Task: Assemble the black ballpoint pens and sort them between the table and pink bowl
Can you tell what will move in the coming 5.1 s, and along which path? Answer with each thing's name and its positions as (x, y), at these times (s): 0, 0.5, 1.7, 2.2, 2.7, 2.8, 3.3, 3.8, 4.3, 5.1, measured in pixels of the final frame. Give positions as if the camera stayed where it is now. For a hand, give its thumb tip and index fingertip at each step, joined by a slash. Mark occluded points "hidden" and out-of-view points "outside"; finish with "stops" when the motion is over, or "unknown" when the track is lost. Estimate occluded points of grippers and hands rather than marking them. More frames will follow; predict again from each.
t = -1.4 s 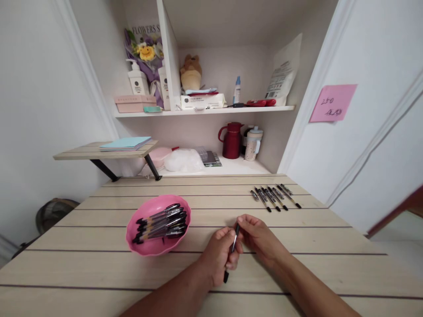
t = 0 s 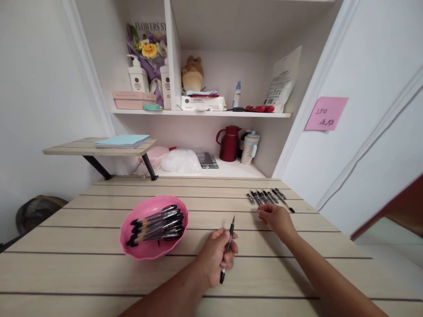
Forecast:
black ballpoint pen: (228, 250) (228, 250) (243, 205) (249, 201) stops
left hand: (232, 230)/(234, 236) (232, 230)/(234, 236) (218, 220)/(221, 220) (220, 220)/(224, 221) (221, 221)/(225, 221) (221, 221)/(225, 222) (222, 222)/(226, 222) (222, 221)/(226, 222) (227, 225)/(229, 223) unknown
right hand: (258, 211)/(258, 212) (258, 207)/(257, 209) (252, 218)/(254, 226) (254, 211)/(257, 213) (255, 211)/(259, 215) (258, 213)/(261, 217) (258, 207)/(260, 211) (256, 205)/(258, 209) (262, 215)/(263, 222) (236, 248)/(234, 249)

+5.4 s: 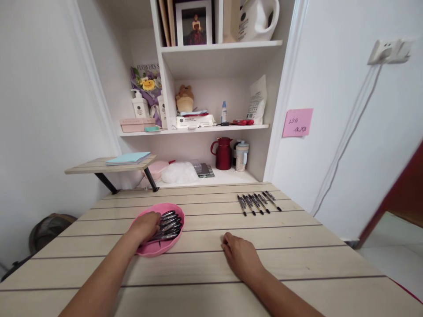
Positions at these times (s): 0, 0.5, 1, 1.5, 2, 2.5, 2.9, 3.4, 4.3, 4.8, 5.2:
black ballpoint pen: hidden (227, 245) (237, 252) (225, 248) stops
clear and black pen cap: hidden (231, 223) (246, 224) (240, 225) (237, 197) (236, 201) stops
left hand: (158, 225)/(159, 226) (232, 238)/(233, 238) (239, 250)/(243, 242) (228, 238)/(230, 231) (226, 237)/(229, 229) (226, 237)/(229, 229) (226, 237)/(230, 229) (227, 237)/(230, 229) (227, 237)/(230, 230) (226, 236)/(229, 230) (226, 234)/(229, 229)
right hand: (227, 246)/(225, 247) (239, 222)/(227, 226) (249, 214)/(244, 218) (241, 217)/(237, 222) (240, 203)/(240, 204) (236, 202)/(237, 200) (244, 210)/(250, 213) (245, 212)/(249, 213) (236, 205)/(240, 207) (223, 214)/(229, 225) (226, 214)/(225, 222)

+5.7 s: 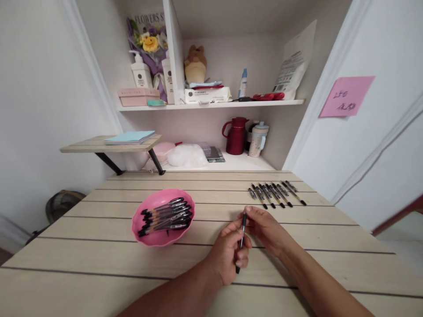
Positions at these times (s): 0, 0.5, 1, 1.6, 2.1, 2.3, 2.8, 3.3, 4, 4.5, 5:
black ballpoint pen: (241, 241) (240, 240) (240, 241) (240, 242) (240, 241) (235, 236) (227, 224) (252, 198) stops
left hand: (245, 231)/(246, 224) (244, 230)/(246, 226) (244, 231)/(246, 223) (245, 233)/(247, 223) (244, 232)/(247, 224) (237, 225)/(239, 222) (226, 217)/(225, 214) (228, 218)/(229, 212) (232, 221)/(233, 214) (201, 207)/(204, 199) (174, 208)/(175, 211)
right hand: (248, 207)/(244, 213) (246, 210)/(241, 213) (259, 202)/(258, 200) (258, 204)/(260, 207) (259, 202)/(262, 206) (251, 214)/(256, 226) (238, 234)/(240, 240) (259, 208)/(259, 208) (251, 218)/(251, 218) (245, 226)/(245, 228) (261, 209)/(261, 209)

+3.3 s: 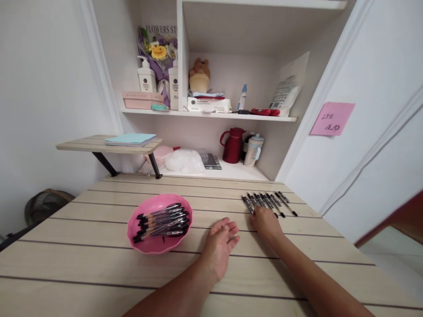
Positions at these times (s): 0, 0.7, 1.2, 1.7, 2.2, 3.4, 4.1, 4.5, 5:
clear and black pen cap: hidden hidden hidden hidden hidden (242, 228) (270, 226) (306, 210) hidden
left hand: (227, 226)/(227, 220) (231, 229)/(231, 222) (202, 214)/(205, 205) (173, 213)/(173, 217) (173, 223)/(172, 228) (246, 247)/(242, 248) (237, 240)/(238, 241) (237, 239)/(239, 242) (239, 240)/(242, 243)
right hand: (255, 217)/(255, 217) (248, 226)/(248, 227) (242, 234)/(242, 237) (257, 219)/(257, 218) (253, 219)/(254, 221) unknown

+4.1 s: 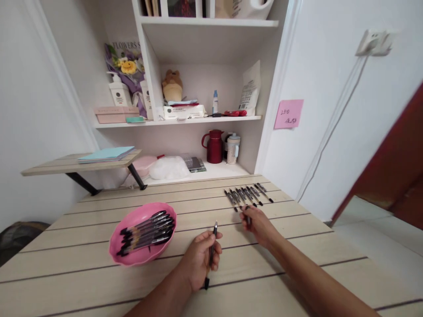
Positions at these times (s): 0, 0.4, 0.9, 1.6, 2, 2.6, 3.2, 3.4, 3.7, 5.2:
clear and black pen cap: (248, 217) (279, 197) hidden hidden hidden hidden hidden hidden hidden hidden
right hand: (243, 209)/(242, 211) (271, 199)/(275, 204) (260, 199)/(264, 204) (262, 199)/(265, 202) (265, 200)/(268, 202) (253, 201)/(258, 206) (256, 202)/(259, 205) (257, 201)/(260, 204) (259, 201)/(262, 204) (253, 202)/(256, 205)

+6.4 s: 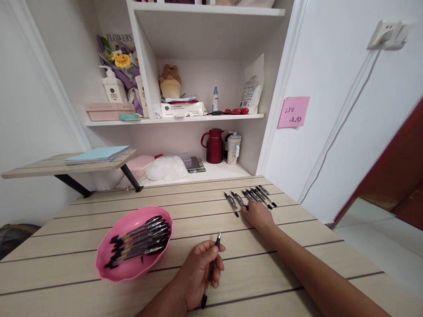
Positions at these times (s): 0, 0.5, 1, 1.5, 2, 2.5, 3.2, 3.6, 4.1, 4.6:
black ballpoint pen: (211, 269) (212, 269) (211, 270) (211, 270) (211, 269) (211, 269) (213, 268) (222, 265) (221, 226) (209, 243)
clear and black pen cap: hidden hidden hidden hidden hidden (245, 223) (246, 251) (234, 252) (237, 233) (228, 228)
left hand: (220, 247)/(223, 250) (220, 246)/(224, 250) (219, 247)/(224, 250) (218, 247)/(223, 250) (219, 247)/(223, 249) (219, 247)/(223, 249) (221, 252)/(225, 247) (216, 249)/(218, 242) (208, 237)/(209, 228) (206, 237)/(211, 238)
right hand: (244, 208)/(248, 211) (250, 209)/(254, 210) (240, 207)/(246, 211) (238, 211)/(242, 213) (243, 209)/(247, 212) (243, 224)/(245, 229) (239, 256)/(239, 259) (220, 252)/(228, 262) (225, 241)/(229, 247) (224, 233)/(222, 230)

